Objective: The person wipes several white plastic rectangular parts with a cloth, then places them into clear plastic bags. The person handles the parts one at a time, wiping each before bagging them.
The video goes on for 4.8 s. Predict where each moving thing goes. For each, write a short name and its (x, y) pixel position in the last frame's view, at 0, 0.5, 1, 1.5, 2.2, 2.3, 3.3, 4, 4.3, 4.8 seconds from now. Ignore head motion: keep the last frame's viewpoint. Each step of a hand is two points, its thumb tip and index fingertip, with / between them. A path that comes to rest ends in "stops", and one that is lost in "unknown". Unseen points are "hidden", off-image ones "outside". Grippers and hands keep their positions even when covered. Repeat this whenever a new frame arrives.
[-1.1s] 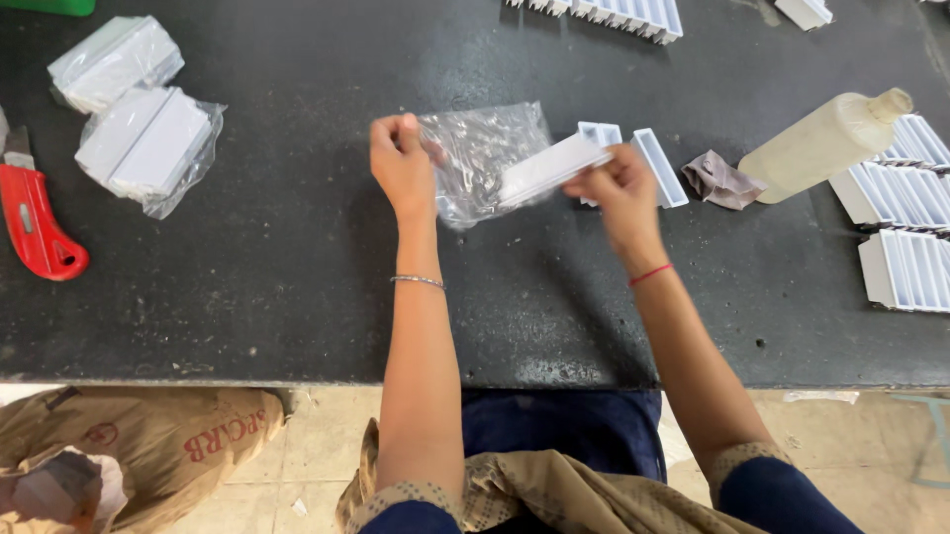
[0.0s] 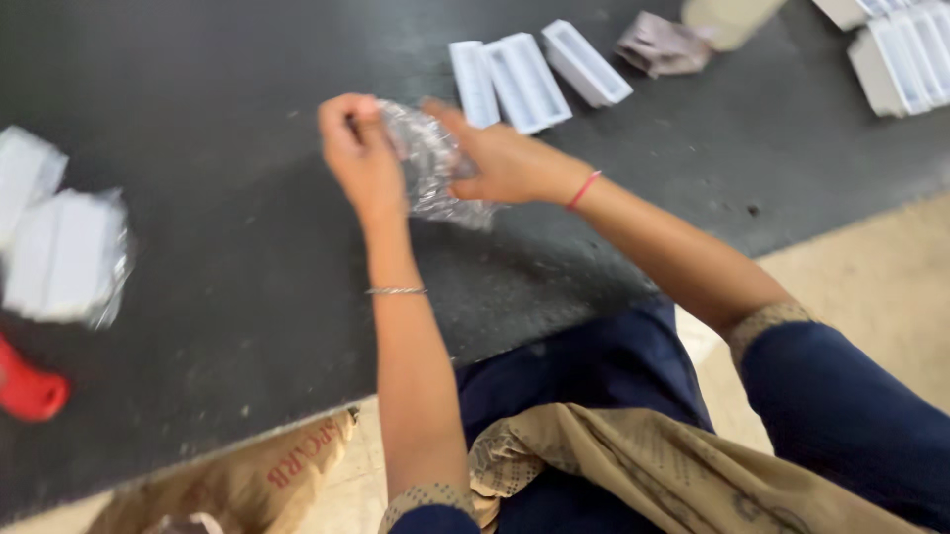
clear plastic bag: (430, 166) (508, 184) hidden hidden hidden hidden hidden hidden hidden hidden
grey-mauve wiping cloth: (662, 46) (662, 46) (662, 46) (662, 46) (662, 46) (662, 46) (571, 74) (593, 135) outside outside
translucent plastic bottle: (730, 18) (730, 18) (730, 18) (730, 18) (730, 18) (730, 18) (730, 18) (730, 18) (730, 18) outside
left hand: (367, 97)/(371, 107) (508, 192)/(514, 164) (532, 192)/(533, 169) (508, 182)/(510, 164) (403, 71)/(419, 73) (400, 81)/(413, 82) (531, 58)/(543, 56) (579, 98)/(564, 77) (509, 123)/(461, 65) (505, 158)/(458, 88)
right hand: (445, 192)/(418, 91) (522, 233)/(534, 173) (927, 284)/(940, 278) (696, 255)/(689, 250) (846, 127)/(837, 120) (754, 91)/(752, 82) (599, 37)/(588, 35) (609, 114)/(591, 112) outside outside

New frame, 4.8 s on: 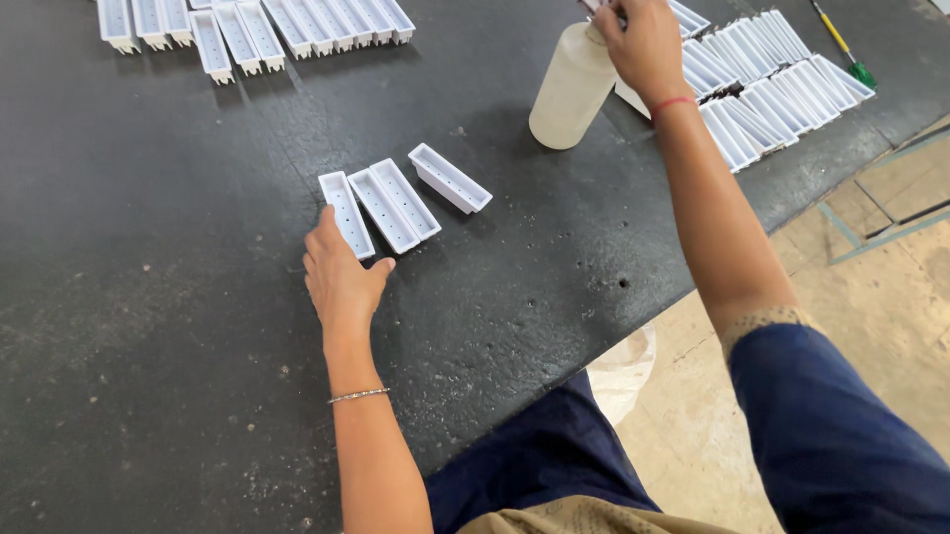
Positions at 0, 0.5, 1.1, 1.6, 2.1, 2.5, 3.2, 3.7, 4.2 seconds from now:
white rectangular plastic part: (346, 214) (347, 209) (330, 208) (303, 215) (308, 212) (324, 231) (376, 236) (389, 244) (289, 247)
grey-mauve wiping cloth: (601, 9) hidden hidden hidden hidden (440, 171) (416, 177) (366, 193) (355, 300)
translucent plastic bottle: (573, 82) (560, 87) (531, 44) (528, 59) (525, 101) stops
left hand: (390, 267)/(328, 209) (395, 239)/(335, 195) (351, 231)/(310, 211) (317, 225)/(285, 228) (267, 205)/(282, 196) (289, 198)/(324, 188) (348, 199)/(360, 184) (359, 209)/(366, 194) (248, 218)/(257, 196)
right hand: (601, 15)/(610, 14) (585, 1)/outside outside/(583, 17) (610, 10)/(591, 27) unknown

